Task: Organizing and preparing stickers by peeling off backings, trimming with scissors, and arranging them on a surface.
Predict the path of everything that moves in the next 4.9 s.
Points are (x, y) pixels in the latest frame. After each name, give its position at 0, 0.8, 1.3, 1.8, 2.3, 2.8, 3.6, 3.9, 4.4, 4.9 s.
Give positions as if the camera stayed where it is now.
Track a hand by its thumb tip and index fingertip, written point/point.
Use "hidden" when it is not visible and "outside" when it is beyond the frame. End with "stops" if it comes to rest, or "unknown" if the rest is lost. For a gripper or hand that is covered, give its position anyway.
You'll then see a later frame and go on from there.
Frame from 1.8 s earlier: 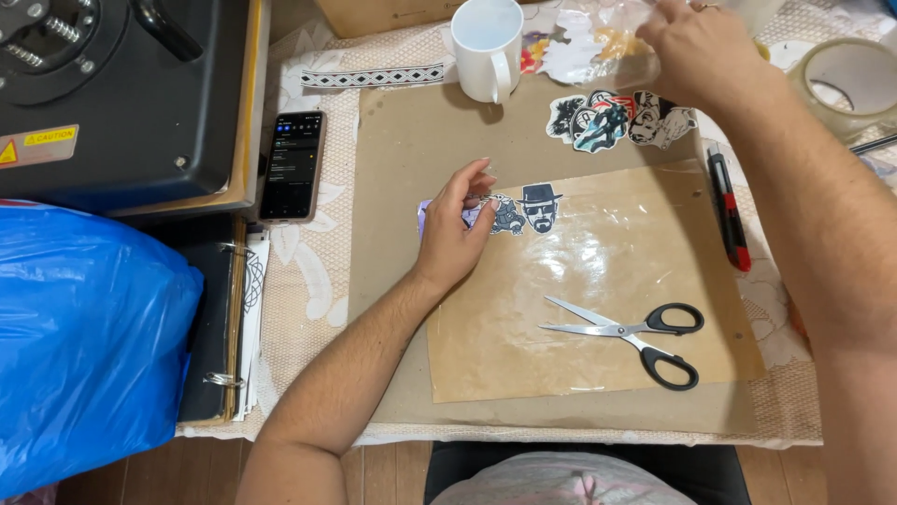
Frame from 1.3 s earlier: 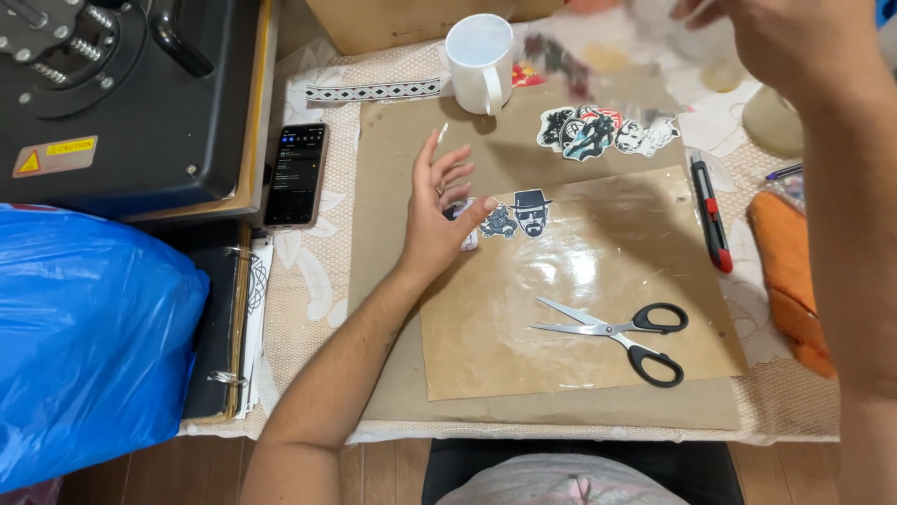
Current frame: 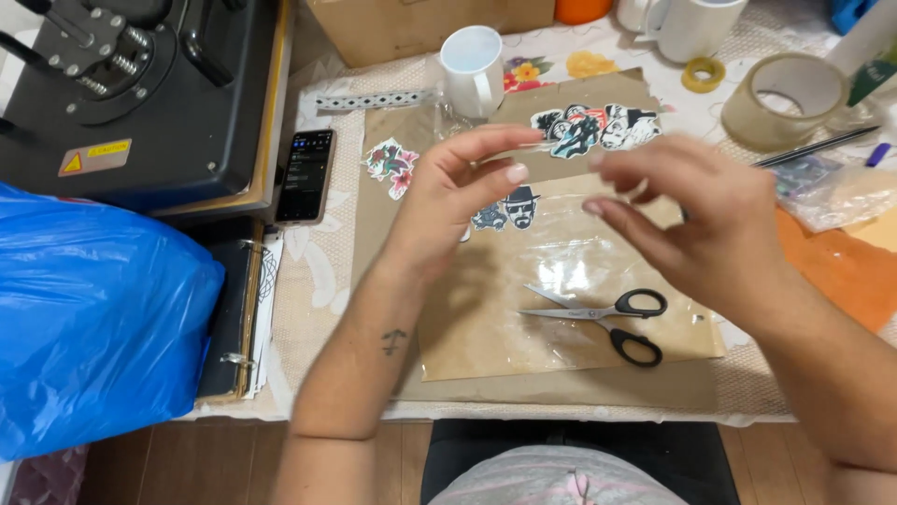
black-handled scissors: (597, 314) (597, 314) (597, 314) (599, 315) (609, 300) (636, 217) (642, 198) (654, 193) (631, 200) (574, 311)
small piece of clear tape: (568, 157) (593, 130) (590, 134) (576, 111) (587, 125) (624, 150) (628, 141) (625, 135) hidden hidden
left hand: (527, 175)/(537, 136) (569, 134)/(530, 23) (564, 132)/(567, 131) (550, 122)/(559, 105) (559, 136)/(565, 119) (602, 168)/(614, 155) (605, 159)/(624, 136) (599, 153)/(609, 150) (570, 144)/(629, 114) (446, 99)/(376, 38)
right hand: (585, 207)/(596, 175) (611, 126)/(626, 127) (585, 160)/(644, 57) (638, 355)/(604, 322) (636, 339)/(601, 299) (575, 264)/(613, 249) (599, 220)/(621, 233) (614, 207)/(627, 212) (662, 192)/(655, 207) (620, 334)/(600, 322)

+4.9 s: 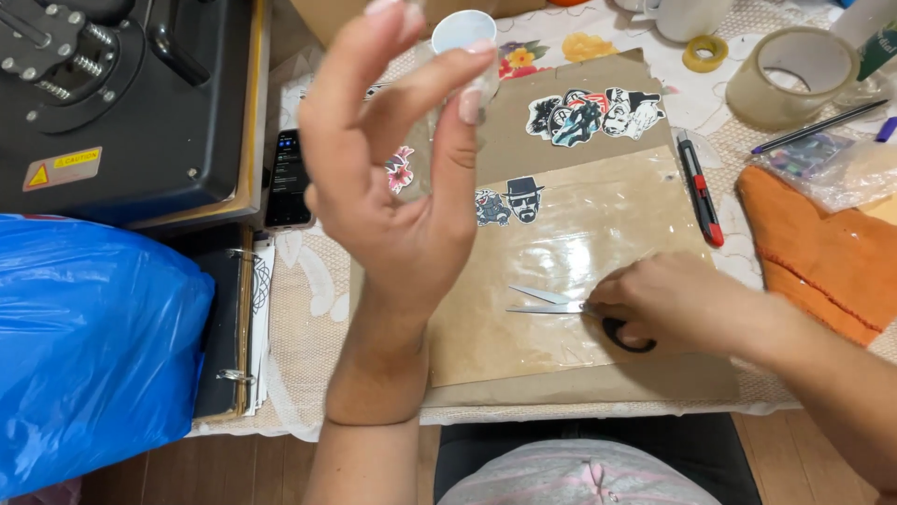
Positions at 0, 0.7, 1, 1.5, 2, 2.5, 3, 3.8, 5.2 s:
black Nets shield sticker: hidden hidden (591, 90) (612, 112) (627, 145) (666, 169) (703, 191) (695, 187) (636, 139)
teal and black figure sticker: (576, 123) (571, 126) (575, 98) (609, 121) (638, 158) (608, 230) stops
left hand: (460, 93)/(381, 25) (400, 99)/(282, 33) (393, 100)/(306, 36) (582, 118)/(543, 18) (581, 155)/(594, 27) (600, 201)/(599, 56) (682, 208)/(701, 214) (667, 208)/(691, 200) (579, 235)/(582, 133)
right hand: (633, 328)/(611, 316) (549, 132)/(570, 104) (568, 65)/(571, 55) (629, 108)/(632, 105) (637, 152)/(644, 147) (708, 149)/(700, 176) (746, 214)/(707, 207) (716, 211)/(704, 206) (658, 145)/(672, 114)

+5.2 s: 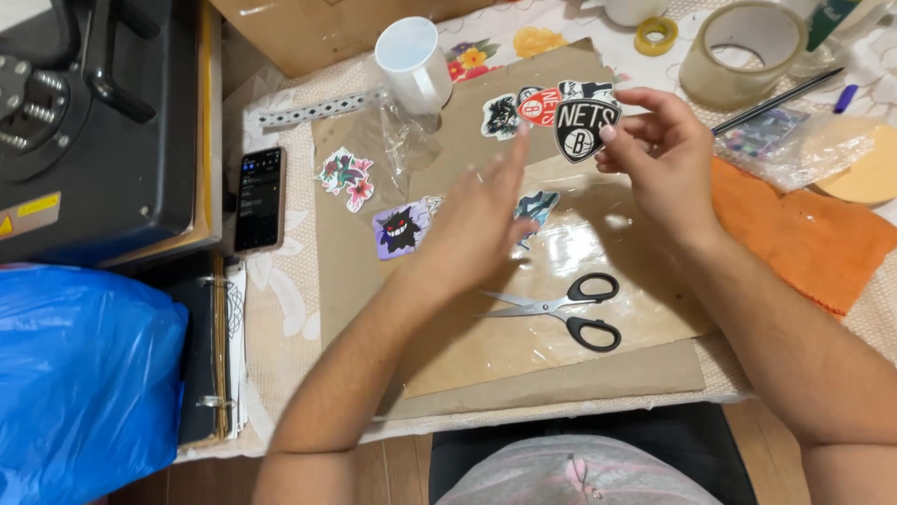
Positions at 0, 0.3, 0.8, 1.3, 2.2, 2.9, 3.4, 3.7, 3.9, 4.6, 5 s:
black Nets shield sticker: (584, 128) (538, 174) (534, 187) (534, 192) (531, 190) stops
teal and black figure sticker: (535, 212) (535, 212) (535, 212) (535, 212) (535, 212) (535, 212) (535, 212) (535, 212) (535, 212) (537, 255) (520, 219)
left hand: (538, 229)/(526, 127) (521, 271)/(495, 182) (507, 231)/(461, 150) (520, 252)/(470, 155) (519, 239)/(487, 161) (527, 253)/(500, 168) (490, 211)/(498, 178) (483, 209)/(493, 177) (487, 212)/(494, 176) (538, 281)/(541, 238) (522, 268)/(518, 261)
right hand: (606, 132)/(617, 99) (554, 171)/(548, 152) (546, 175)/(535, 163) (540, 178)/(531, 170) (542, 174)/(546, 167) (537, 190)/(541, 158) (534, 181)/(531, 162) (506, 183)/(502, 180) (506, 180)/(507, 183) (623, 130)/(631, 102) (565, 251)/(573, 207)

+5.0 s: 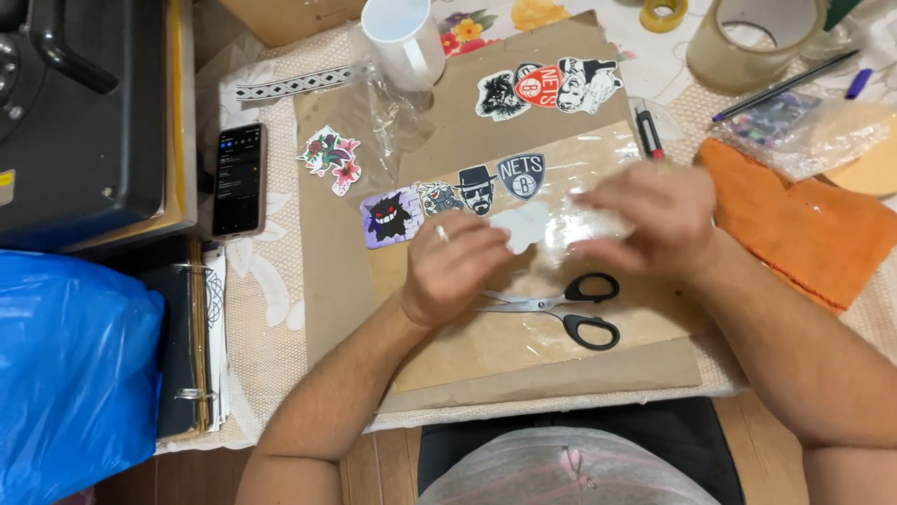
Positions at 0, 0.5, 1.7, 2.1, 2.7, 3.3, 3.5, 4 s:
teal and black figure sticker: (520, 226) (515, 240) (513, 243) (574, 171) (576, 158) (395, 279) stops
left hand: (516, 263)/(512, 255) (521, 280)/(521, 284) (510, 253)/(510, 236) (508, 230)/(491, 173) (475, 206)/(451, 145) (400, 336)/(353, 230) stops
right hand: (561, 246)/(572, 199) (552, 261)/(533, 252) (545, 252)/(531, 249) (590, 163)/(598, 136) (592, 150)/(601, 129) (415, 265)/(415, 245) stops

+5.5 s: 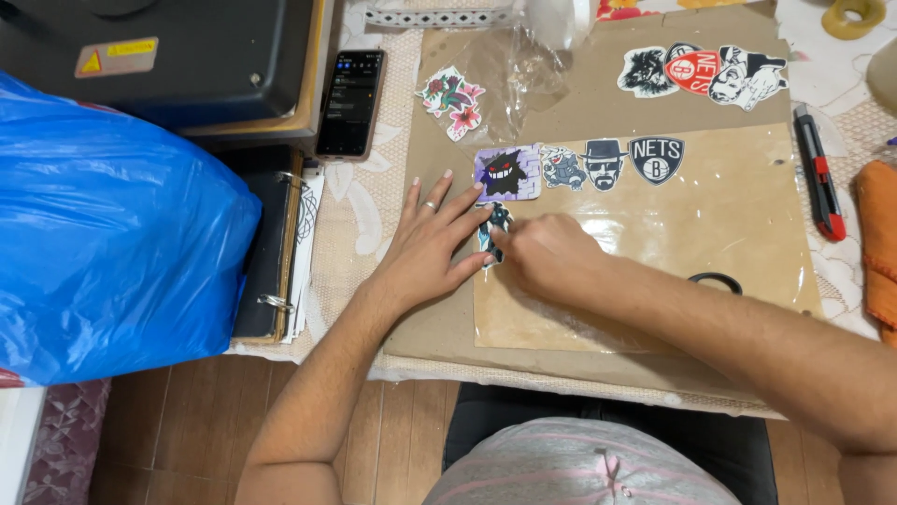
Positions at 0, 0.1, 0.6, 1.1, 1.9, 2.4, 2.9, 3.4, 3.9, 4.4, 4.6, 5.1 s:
teal and black figure sticker: (493, 233) (498, 230) (535, 243) (535, 243) (535, 243) (535, 243) (535, 243) (535, 243) (535, 243) hidden hidden hidden
small piece of clear tape: hidden hidden hidden (591, 13) outside (785, 131) (763, 129) (805, 126) (775, 131) (774, 125) (776, 122) (754, 110)
left hand: (493, 258)/(491, 210) (492, 258)/(491, 209) (488, 105)/(492, 104) (591, 18)/(576, 17) outside (740, 118)/(777, 129) (771, 146)/(773, 148) (750, 128)/outside (732, 150)/(745, 130) (719, 137)/(732, 116) (718, 135)/(731, 115) (716, 119)/(733, 81)
right hand: (509, 255)/(495, 241) (518, 265)/(501, 253) (660, 191)/(641, 173) outside/(595, 9) (717, 1)/(722, 34) (849, 138)/(823, 145) (809, 126)/(815, 141) (847, 131)/(869, 137) (808, 136)/(837, 129) (779, 136)/outside (797, 147)/(840, 55) (795, 103)/(805, 98)

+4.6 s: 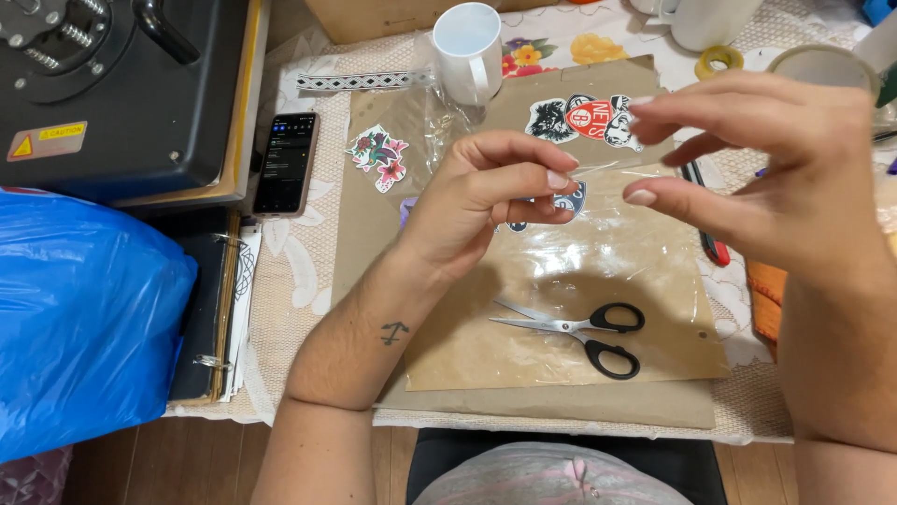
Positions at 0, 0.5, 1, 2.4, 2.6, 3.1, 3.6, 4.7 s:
black-handled scissors: (569, 325) (569, 325) (569, 325) (569, 325) (569, 325) (567, 329) (608, 288) (645, 239)
small piece of clear tape: (603, 170) (586, 160) (589, 163) (601, 171) (602, 174) (578, 142) (604, 163) (633, 202)
left hand: (559, 183)/(570, 165) (556, 169)/(568, 136) (557, 172)/(567, 156) (588, 198)/(579, 127) (586, 188)/(588, 163) (561, 162)/(563, 136) (591, 208)/(586, 169) (616, 225)/(614, 186)
right hand: (622, 190)/(637, 115) (617, 153)/(622, 149) (640, 151)/(620, 164) (629, 177)/(646, 167) (617, 182)/(635, 163) (606, 348)/(570, 320) (617, 337)/(606, 300) (591, 266)/(613, 258)

